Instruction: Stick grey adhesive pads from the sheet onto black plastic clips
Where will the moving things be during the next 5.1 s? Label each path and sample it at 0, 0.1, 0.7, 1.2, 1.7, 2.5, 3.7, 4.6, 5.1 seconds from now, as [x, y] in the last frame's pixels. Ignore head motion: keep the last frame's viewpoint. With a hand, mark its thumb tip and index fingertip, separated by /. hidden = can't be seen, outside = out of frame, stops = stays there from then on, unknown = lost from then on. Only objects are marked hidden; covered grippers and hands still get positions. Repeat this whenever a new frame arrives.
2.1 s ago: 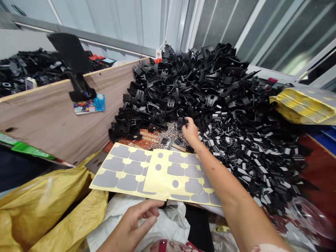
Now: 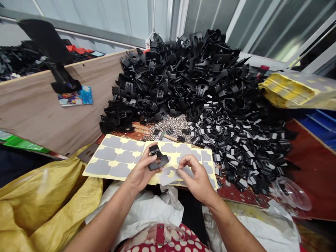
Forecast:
black plastic clip: [157, 157] [160, 161] [161, 162] [159, 163] [155, 175] hidden hidden hidden hidden
black plastic clip: hidden hidden hidden hidden hidden [150, 118] [160, 156] [162, 159] [161, 166]
grey adhesive pad: [169, 176] [168, 173] [163, 170] [163, 175] [160, 181] hidden hidden hidden hidden
grey adhesive pad: [169, 148] [169, 148] [169, 148] [169, 148] [169, 148] [169, 148] [169, 164] [164, 168] [166, 173]
left hand: [158, 154]/[156, 143] [157, 154]/[161, 146] [155, 155]/[162, 150] [165, 165]/[158, 153] [160, 174]/[154, 162] [138, 173]/[137, 161] [158, 147]/[160, 143] [166, 162]/[162, 150] [167, 166]/[160, 156]
right hand: [181, 171]/[181, 168] [179, 167]/[180, 163] [173, 164]/[174, 163] [171, 167]/[168, 166] [165, 172]/[164, 164] [156, 123]/[152, 119] [179, 159]/[179, 152] [173, 163]/[171, 159] [174, 168]/[178, 159]

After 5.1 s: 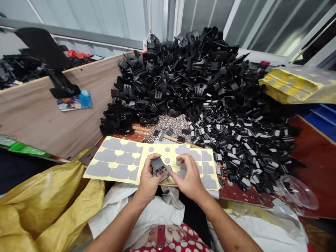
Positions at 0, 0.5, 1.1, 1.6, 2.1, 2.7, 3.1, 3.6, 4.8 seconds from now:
black plastic clip: [160, 168] [148, 192] hidden hidden hidden hidden hidden hidden hidden
black plastic clip: hidden hidden [148, 124] [185, 141] [192, 155] [193, 155] [193, 165] [191, 166] [180, 166]
grey adhesive pad: [165, 174] [160, 190] hidden hidden hidden hidden hidden hidden hidden
grey adhesive pad: hidden hidden [185, 175] [185, 175] [187, 176] [196, 186] [193, 174] [191, 174] [182, 177]
left hand: [166, 167]/[158, 158] [146, 193]/[155, 176] [136, 176]/[141, 170] [175, 141]/[175, 138] [196, 155]/[193, 143] [200, 156]/[196, 146] [190, 157]/[195, 155] [188, 157]/[193, 155] [190, 169]/[181, 160]
right hand: [173, 169]/[177, 160] [163, 166]/[160, 166] [152, 127]/[151, 129] [192, 143]/[186, 146] [202, 178]/[195, 175] [209, 191]/[207, 189] [205, 171]/[205, 171] [204, 172]/[204, 173] [192, 173]/[192, 174]

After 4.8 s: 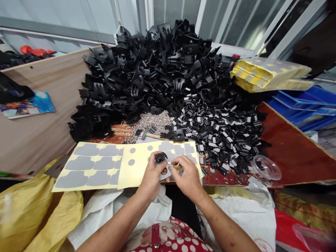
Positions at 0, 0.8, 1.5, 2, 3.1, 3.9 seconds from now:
black plastic clip: [179, 135] [178, 135] [168, 138] [166, 147] [168, 154] [168, 155]
grey adhesive pad: hidden [166, 157] [168, 156] [177, 157] [171, 161] [169, 162]
left hand: [170, 163]/[163, 155] [144, 178]/[148, 168] [173, 140]/[169, 132] [171, 141]/[170, 136] [166, 148]/[169, 144] [166, 148]/[169, 145]
right hand: [174, 166]/[174, 167] [184, 138]/[178, 137] [176, 158]/[173, 159] [187, 156]/[185, 155] [180, 158]/[180, 156] [179, 159]/[179, 158]

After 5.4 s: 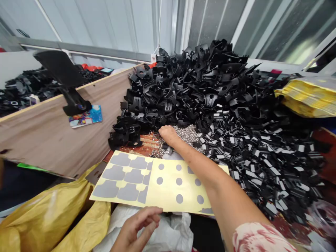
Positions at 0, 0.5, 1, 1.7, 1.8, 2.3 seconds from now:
black plastic clip: hidden [185, 194] [196, 201] [194, 194] [184, 186] [183, 184]
grey adhesive pad: hidden [200, 171] [199, 171] [208, 166] [210, 178] [188, 196]
short yellow pad backing sheet: [184, 186] [184, 186] [189, 185] [192, 194] [196, 194] [196, 194]
left hand: [155, 220]/[161, 212] [190, 183]/[186, 172] [198, 196]/[205, 182] [197, 195]/[201, 183] [192, 186]/[187, 168] [179, 178]/[183, 169]
right hand: [162, 132]/[160, 134] [196, 206]/[185, 203] [205, 172]/[200, 171] [215, 172]/[216, 156] [216, 174]/[218, 165] [195, 189]/[194, 181]

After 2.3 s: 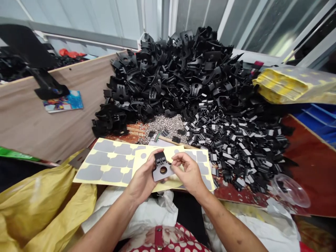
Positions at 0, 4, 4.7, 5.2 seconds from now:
long yellow sheet of grey pads: [126, 164] [126, 164] [126, 164] [143, 166]
white woven sack with red print: [257, 230] outside outside [253, 239]
left hand: [156, 156]/[162, 150] outside [199, 242]/[208, 232] [159, 164]/[159, 161]

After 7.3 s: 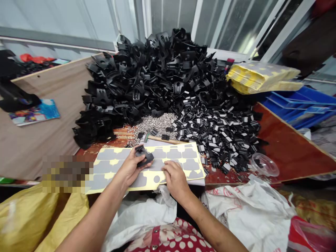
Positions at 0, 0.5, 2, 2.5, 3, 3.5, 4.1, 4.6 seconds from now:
black plastic clip: [143, 156] [143, 155] [141, 156] [150, 166] [150, 166] [147, 171] [138, 202] hidden
grey adhesive pad: [158, 165] [158, 165] [153, 185] [155, 175] [153, 174] [155, 178] hidden hidden
left hand: [146, 156]/[143, 144] [145, 154]/[140, 145] [145, 156]/[140, 144] [144, 160]/[152, 153] [146, 163]/[152, 155] [153, 171]/[146, 163] [133, 205]/[142, 183] [120, 206]/[127, 195]
right hand: [165, 170]/[159, 171] [168, 172]/[165, 169] [167, 180]/[163, 183] [164, 168]/[165, 167] [163, 168]/[164, 168] [162, 176]/[158, 167] [151, 180]/[147, 180] [86, 128]/[90, 122]

